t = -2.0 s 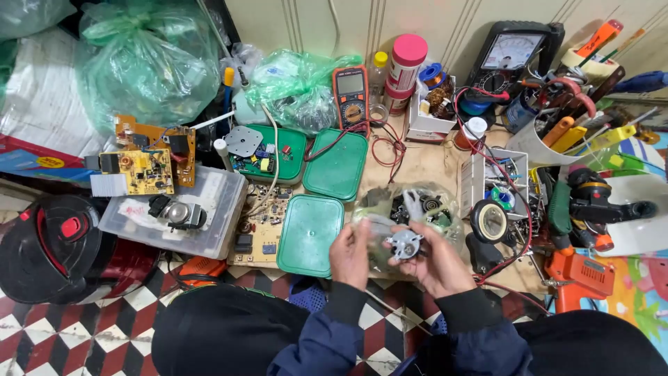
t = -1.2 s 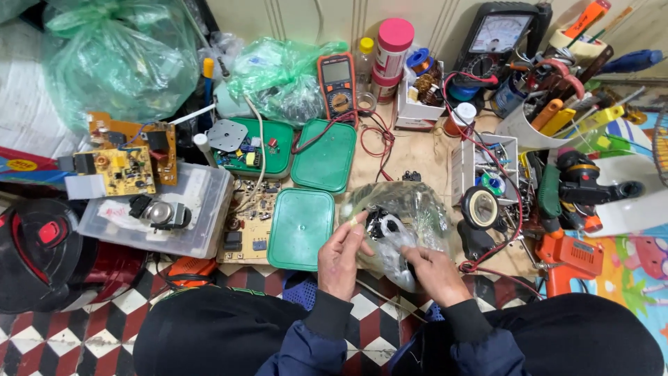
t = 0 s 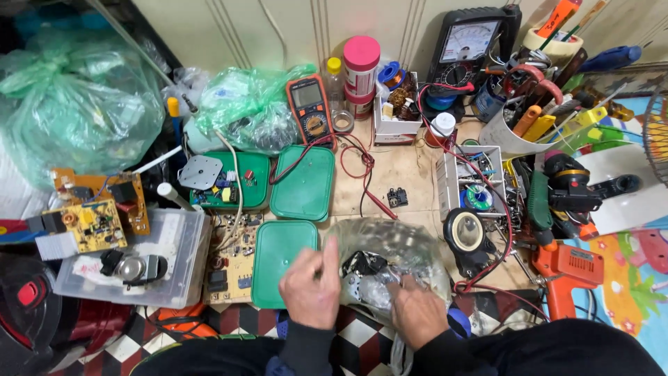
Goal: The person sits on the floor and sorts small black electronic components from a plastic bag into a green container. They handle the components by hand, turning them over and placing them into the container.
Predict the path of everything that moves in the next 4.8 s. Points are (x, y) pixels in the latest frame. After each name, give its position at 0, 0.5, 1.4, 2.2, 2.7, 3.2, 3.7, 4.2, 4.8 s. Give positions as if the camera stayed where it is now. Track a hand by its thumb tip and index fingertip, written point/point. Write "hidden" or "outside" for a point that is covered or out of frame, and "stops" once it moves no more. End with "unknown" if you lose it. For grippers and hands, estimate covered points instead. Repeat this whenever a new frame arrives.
clear plastic bag of components: (388, 266) (389, 263) (385, 264) (373, 249) (380, 199) (385, 162) (380, 169) (388, 184) (388, 184)
small black switch component: (402, 196) (385, 188) (350, 172) hidden hidden hidden hidden (297, 273) (272, 276)
small black switch component: (392, 197) (374, 187) (336, 166) (333, 216) (331, 248) (347, 246) (320, 251) (287, 258) (258, 262)
left hand: (330, 244)/(327, 277) (394, 198)/(408, 184) (343, 167)/(340, 162) (372, 273)/(372, 264) (340, 240)/(341, 229) (355, 236)/(361, 237) (390, 209)/(399, 212) (274, 244)/(293, 234) (238, 256)/(263, 234)
right hand: (399, 301)/(397, 293) (395, 295)/(391, 281) (427, 290)/(441, 269) (382, 255)/(386, 244) (417, 179)/(419, 171) (418, 136)/(422, 132) (407, 147)/(409, 155) (329, 252)/(328, 255) (304, 284)/(309, 283)

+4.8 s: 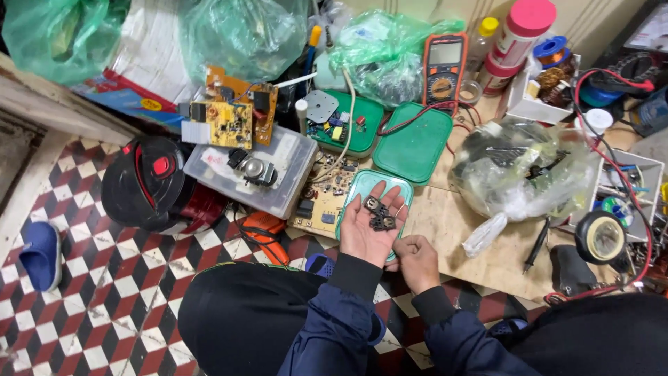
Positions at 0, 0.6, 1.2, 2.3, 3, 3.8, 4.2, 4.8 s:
green lidded container with pale rim: (376, 212) (415, 230) stops
small black switch component: (382, 222) (395, 237) (433, 251) (431, 251) (425, 248) (436, 250) stops
small black switch component: (373, 206) (388, 219) (411, 234) (405, 219) stops
left hand: (358, 193)/(382, 182) (375, 210)/(395, 196) (405, 219)/(404, 208) (418, 249)/(424, 236) (410, 243)/(418, 236) (429, 256)/(427, 236) stops
right hand: (396, 243)/(399, 245) (455, 245)/(459, 237) (449, 257)/(446, 244) (443, 257)/(441, 247) (437, 258)/(435, 243) (444, 259)/(447, 240) (451, 261)/(449, 236) (452, 259)/(451, 238)

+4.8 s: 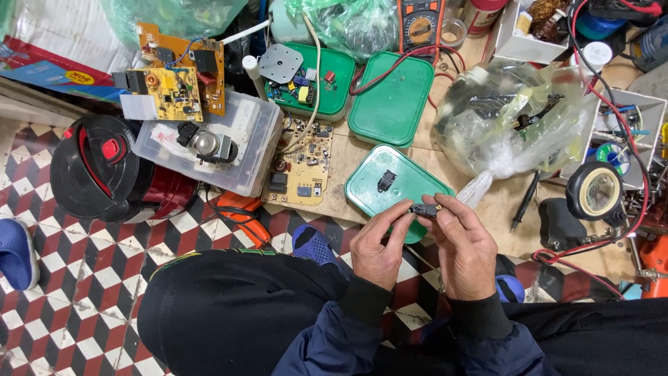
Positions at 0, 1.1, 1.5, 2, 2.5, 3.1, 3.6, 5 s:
small black switch component: (424, 210) (416, 210) (416, 210) (418, 208) (407, 211) (417, 215) (414, 209) (418, 207)
left hand: (412, 216)/(410, 200) (405, 215)/(411, 191) (407, 214)/(414, 190) (401, 211)/(406, 188) (402, 208)/(402, 200) (405, 208)/(409, 193) (401, 207)/(400, 200) (409, 210)/(402, 195)
right hand: (441, 218)/(439, 195) (420, 222)/(426, 208) (419, 222)/(423, 211) (427, 220)/(429, 207) (419, 220)/(413, 210) (434, 216)/(421, 213) (424, 221)/(427, 202) (421, 220)/(428, 206)

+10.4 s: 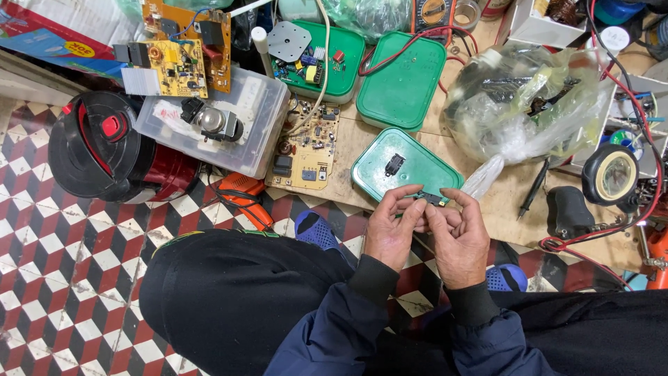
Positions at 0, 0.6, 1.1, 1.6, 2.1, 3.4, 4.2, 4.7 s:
small black switch component: (431, 198) (430, 197) (430, 198) (432, 198) (432, 197) hidden (425, 179) (425, 179)
small black switch component: (395, 164) (395, 164) (395, 164) (395, 164) (395, 164) (424, 182) (435, 197) (441, 203)
left hand: (422, 202)/(419, 188) (422, 201)/(414, 185) (422, 203)/(417, 184) (425, 204)/(418, 187) (425, 203)/(414, 181) (432, 192)/(424, 171) (437, 209)/(432, 184) (439, 211)/(438, 191)
right hand: (430, 209)/(445, 190) (431, 208)/(444, 190) (430, 209)/(443, 192) (431, 209)/(446, 190) (431, 208)/(445, 192) (455, 189)/(442, 179) (462, 193)/(449, 182) (471, 192)/(443, 184)

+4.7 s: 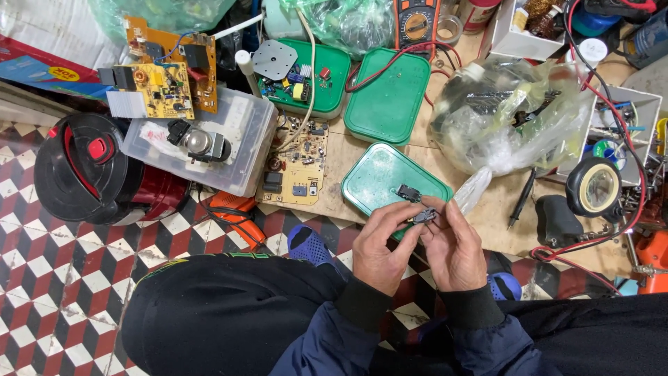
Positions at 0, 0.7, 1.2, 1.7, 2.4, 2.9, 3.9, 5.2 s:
left hand: (423, 224)/(420, 204) (424, 227)/(417, 211) (420, 226)/(415, 212) (421, 222)/(417, 206) (422, 225)/(415, 205) (425, 227)/(415, 206) (421, 223)/(411, 203) (416, 224)/(407, 202)
right hand: (454, 204)/(427, 196) (446, 207)/(422, 205) (447, 205)/(419, 205) (431, 209)/(422, 203) (451, 206)/(433, 202) (454, 203)/(430, 203) (447, 203)/(425, 203) (429, 211)/(422, 210)

